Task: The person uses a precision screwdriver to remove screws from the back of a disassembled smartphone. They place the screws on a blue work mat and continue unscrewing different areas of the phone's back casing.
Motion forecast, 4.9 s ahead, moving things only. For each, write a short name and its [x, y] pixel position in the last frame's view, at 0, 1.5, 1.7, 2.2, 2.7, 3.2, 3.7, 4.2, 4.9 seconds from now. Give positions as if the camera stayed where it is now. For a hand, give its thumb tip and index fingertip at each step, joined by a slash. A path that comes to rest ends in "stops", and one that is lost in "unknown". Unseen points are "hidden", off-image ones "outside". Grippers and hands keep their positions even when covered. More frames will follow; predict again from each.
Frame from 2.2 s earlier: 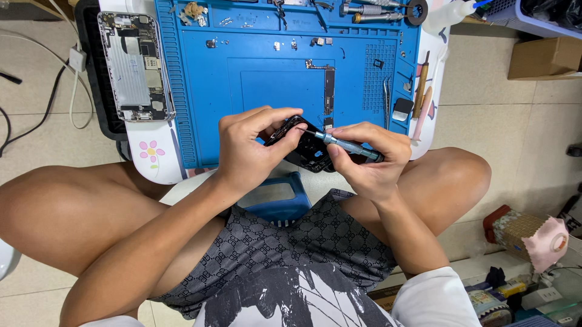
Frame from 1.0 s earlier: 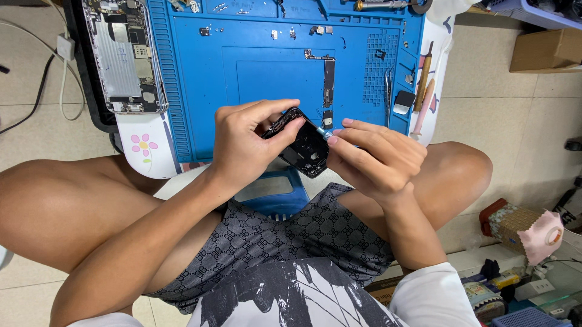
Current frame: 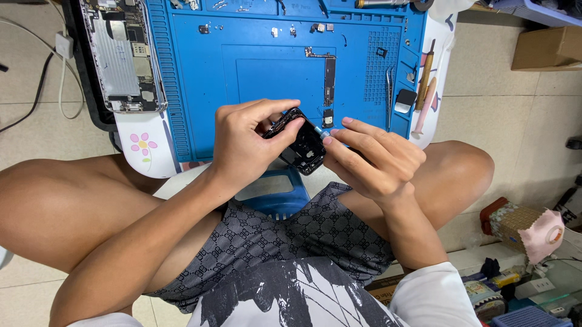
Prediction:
black phone back casing: [297, 144] [301, 109] [278, 82] [273, 88] stops
light blue precision screwdriver: [326, 136] [385, 92] [381, 89] [381, 87] [380, 88] [375, 90] [347, 124] [344, 137] [344, 138]
left hand: [297, 118]/[300, 102] [270, 86]/[265, 75] [248, 64]/[237, 61] [250, 68]/[240, 70] [253, 74]/[236, 71] [254, 74]/[236, 69] [300, 116]/[298, 91] [303, 127]/[307, 116] [304, 128]/[305, 123]
right hand: [328, 139]/[324, 143] [387, 99]/[381, 84] [383, 94]/[375, 81] [381, 91]/[374, 77] [379, 91]/[372, 77] [374, 92]/[365, 80] [336, 127]/[340, 118] [335, 135]/[334, 131] [332, 137]/[333, 134]

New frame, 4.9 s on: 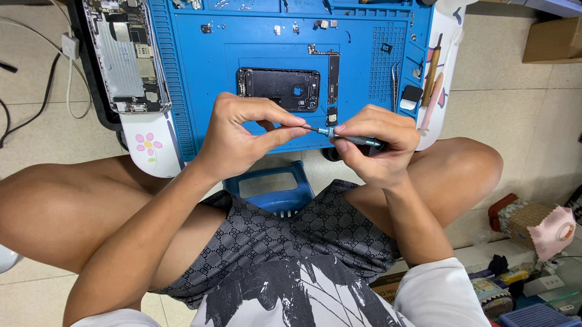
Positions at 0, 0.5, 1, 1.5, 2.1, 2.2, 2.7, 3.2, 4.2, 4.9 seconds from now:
light blue precision screwdriver: [346, 137] [352, 132] [336, 106] [308, 66] [340, 80] [343, 83] [349, 86] [350, 87] [294, 46] [282, 52]
left hand: [305, 128]/[305, 123] [297, 124]/[304, 124] [282, 113]/[286, 111] [264, 91]/[261, 89] [287, 104]/[282, 101] [292, 105]/[287, 102] [291, 109]/[288, 106] [293, 109]/[287, 104] [282, 130]/[254, 80] [284, 135]/[253, 82]
right hand: [334, 136]/[335, 133] [341, 136]/[367, 118] [335, 108]/[368, 81] [310, 63]/[347, 20] [331, 85]/[389, 57] [335, 86]/[395, 57] [342, 94]/[398, 68] [343, 93]/[397, 70] [287, 51]/[320, 34] [276, 60]/[305, 41]

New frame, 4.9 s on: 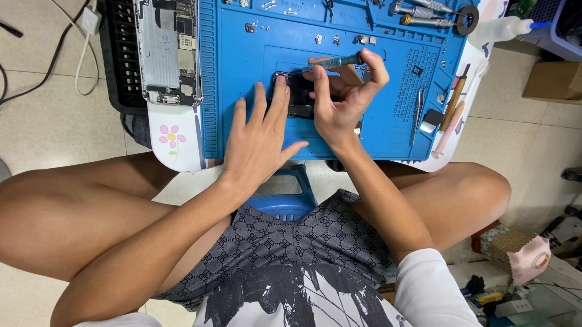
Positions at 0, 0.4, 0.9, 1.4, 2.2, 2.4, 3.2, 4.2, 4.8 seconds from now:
light blue precision screwdriver: [329, 64] [328, 65] [327, 67] [325, 67] [320, 71] [320, 72] [318, 73] [316, 74] [309, 74]
right hand: [320, 69]/[356, 56] [317, 73]/[354, 58] [314, 74]/[352, 60] [313, 75]/[348, 64] [308, 78]/[340, 70] [308, 77]/[339, 70] [305, 78]/[336, 72] [303, 78]/[334, 73] [301, 80]/[328, 74]

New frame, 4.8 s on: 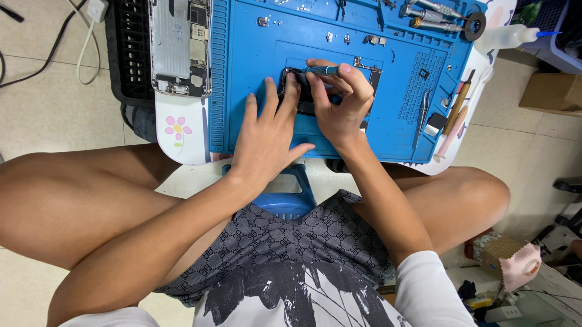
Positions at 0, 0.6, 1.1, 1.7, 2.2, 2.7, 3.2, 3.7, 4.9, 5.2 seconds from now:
light blue precision screwdriver: [321, 70] [316, 65] [320, 60] [314, 67] [306, 67] [305, 68] hidden hidden hidden hidden
right hand: [311, 76]/[341, 70] [314, 72]/[332, 60] [314, 65]/[339, 55] [308, 62]/[321, 62] [300, 72]/[325, 59] [316, 60]/[323, 64] [294, 58]/[331, 79] [300, 66]/[309, 52] [308, 63]/[323, 83] [291, 66]/[323, 58]

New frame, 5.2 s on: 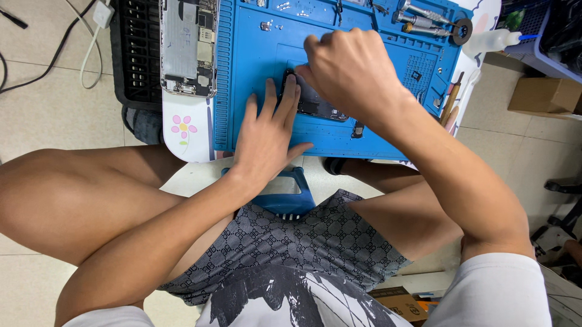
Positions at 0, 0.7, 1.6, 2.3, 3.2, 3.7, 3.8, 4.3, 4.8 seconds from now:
light blue precision screwdriver: hidden hidden hidden hidden [342, 66] [377, 116] [367, 121] [308, 126] [317, 123]
left hand: [311, 143]/[296, 85] [312, 141]/[293, 83] [311, 139]/[293, 86] [309, 139]/[294, 86] [310, 138]/[294, 84] [290, 133]/[294, 84] [276, 131]/[281, 80] [254, 119]/[257, 108] [253, 114]/[262, 100]
right hand: [296, 67]/[326, 59] [302, 66]/[339, 76] [309, 68]/[320, 75] [299, 61]/[325, 85] [330, 65]/[342, 64] [375, 117]/[375, 111] [360, 124]/[363, 119] [306, 130]/[306, 122] [316, 127]/[315, 121]

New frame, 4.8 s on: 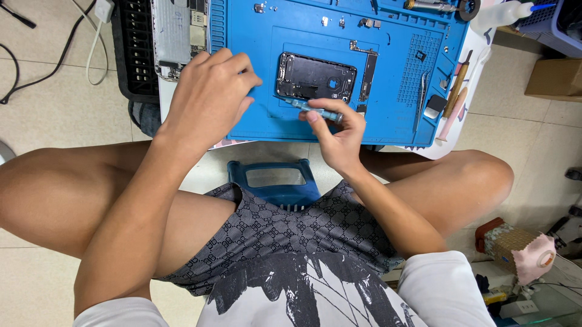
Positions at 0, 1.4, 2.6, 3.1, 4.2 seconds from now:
light blue precision screwdriver: [311, 108] [374, 99] [371, 101] [373, 103] [378, 95]
left hand: [248, 101]/[255, 87] [322, 89]/[321, 86] [317, 94]/[324, 98] [321, 111]/[329, 107] [329, 110]/[334, 103]
right hand: [310, 112]/[310, 106] [385, 98]/[374, 95] [360, 99]/[395, 81] [357, 109]/[413, 96] [369, 96]/[421, 80]

